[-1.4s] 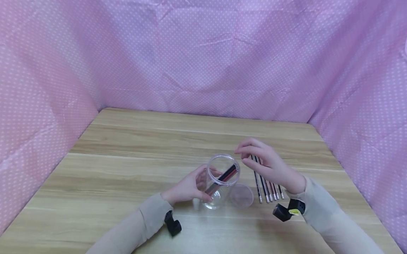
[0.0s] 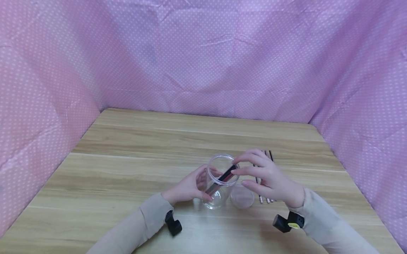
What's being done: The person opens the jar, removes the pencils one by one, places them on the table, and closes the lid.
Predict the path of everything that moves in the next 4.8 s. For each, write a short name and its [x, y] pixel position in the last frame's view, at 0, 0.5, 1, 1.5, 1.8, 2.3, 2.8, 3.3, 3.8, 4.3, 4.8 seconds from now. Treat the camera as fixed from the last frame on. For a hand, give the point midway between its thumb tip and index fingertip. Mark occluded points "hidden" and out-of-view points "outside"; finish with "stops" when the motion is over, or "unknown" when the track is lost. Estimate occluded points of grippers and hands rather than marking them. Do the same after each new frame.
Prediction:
red pencil: [223, 181] [223, 181] [223, 181] [223, 181] [223, 181] [223, 181] [212, 177] [208, 177] [208, 178] [214, 172] [223, 161]
left hand: [214, 187] [214, 186] [213, 185] [211, 184] stops
right hand: [237, 179] [228, 180] [239, 174] [236, 169] [232, 169] [220, 171] [213, 168] [207, 168] [209, 169] [216, 145] [222, 125]

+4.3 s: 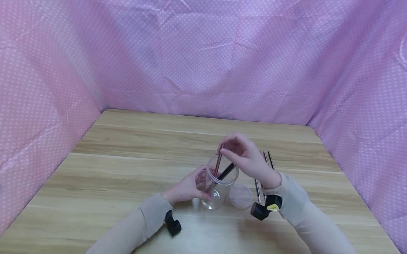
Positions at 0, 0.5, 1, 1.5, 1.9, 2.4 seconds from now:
red pencil: [216, 174] [224, 164] [223, 159] [221, 159] [222, 157] [224, 150]
right hand: [219, 149] [225, 129] [222, 125] [220, 128] [222, 124] [227, 115]

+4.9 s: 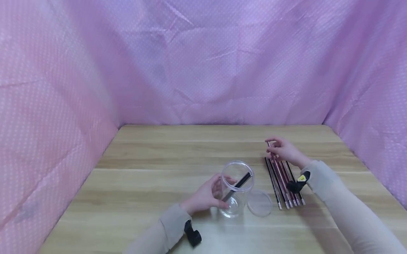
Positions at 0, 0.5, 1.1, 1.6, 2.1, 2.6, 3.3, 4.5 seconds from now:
red pencil: [280, 171] [295, 167] [296, 169] [297, 172] [296, 174] [296, 175] stops
right hand: [267, 146] [284, 145] [293, 149] [291, 154] [290, 156] [289, 156] [288, 157] [284, 147]

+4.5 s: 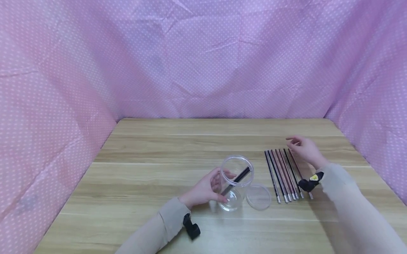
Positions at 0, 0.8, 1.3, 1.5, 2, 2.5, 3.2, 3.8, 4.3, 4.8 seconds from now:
black pencil: [236, 180] [236, 180] [236, 180] [236, 180] [236, 180] [236, 180] [236, 180] [232, 181] [228, 182] [228, 182]
right hand: [287, 142] [256, 152] [254, 154] [252, 164] [256, 176] [255, 178] [245, 185] [239, 179] [236, 176] [233, 175]

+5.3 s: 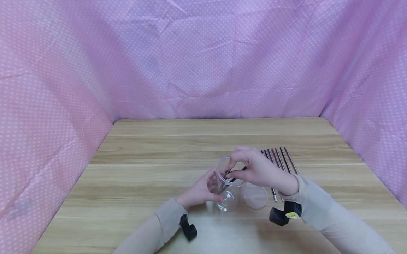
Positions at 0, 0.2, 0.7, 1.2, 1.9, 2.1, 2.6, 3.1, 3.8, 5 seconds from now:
black pencil: [223, 182] [223, 182] [225, 181] [224, 176] [235, 165] [234, 164] [236, 152] [240, 145] [262, 158] [300, 169]
right hand: [227, 176] [226, 175] [227, 174] [223, 155] [233, 132] [233, 133] [231, 115] [236, 109] [253, 123] [286, 139]

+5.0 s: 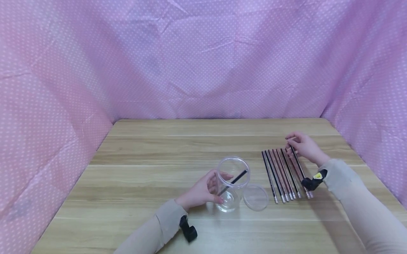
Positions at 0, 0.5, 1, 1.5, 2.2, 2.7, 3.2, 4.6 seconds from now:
right hand: [288, 140] [295, 142] [294, 147] [290, 150] [290, 150] [290, 152] [290, 151] [251, 156]

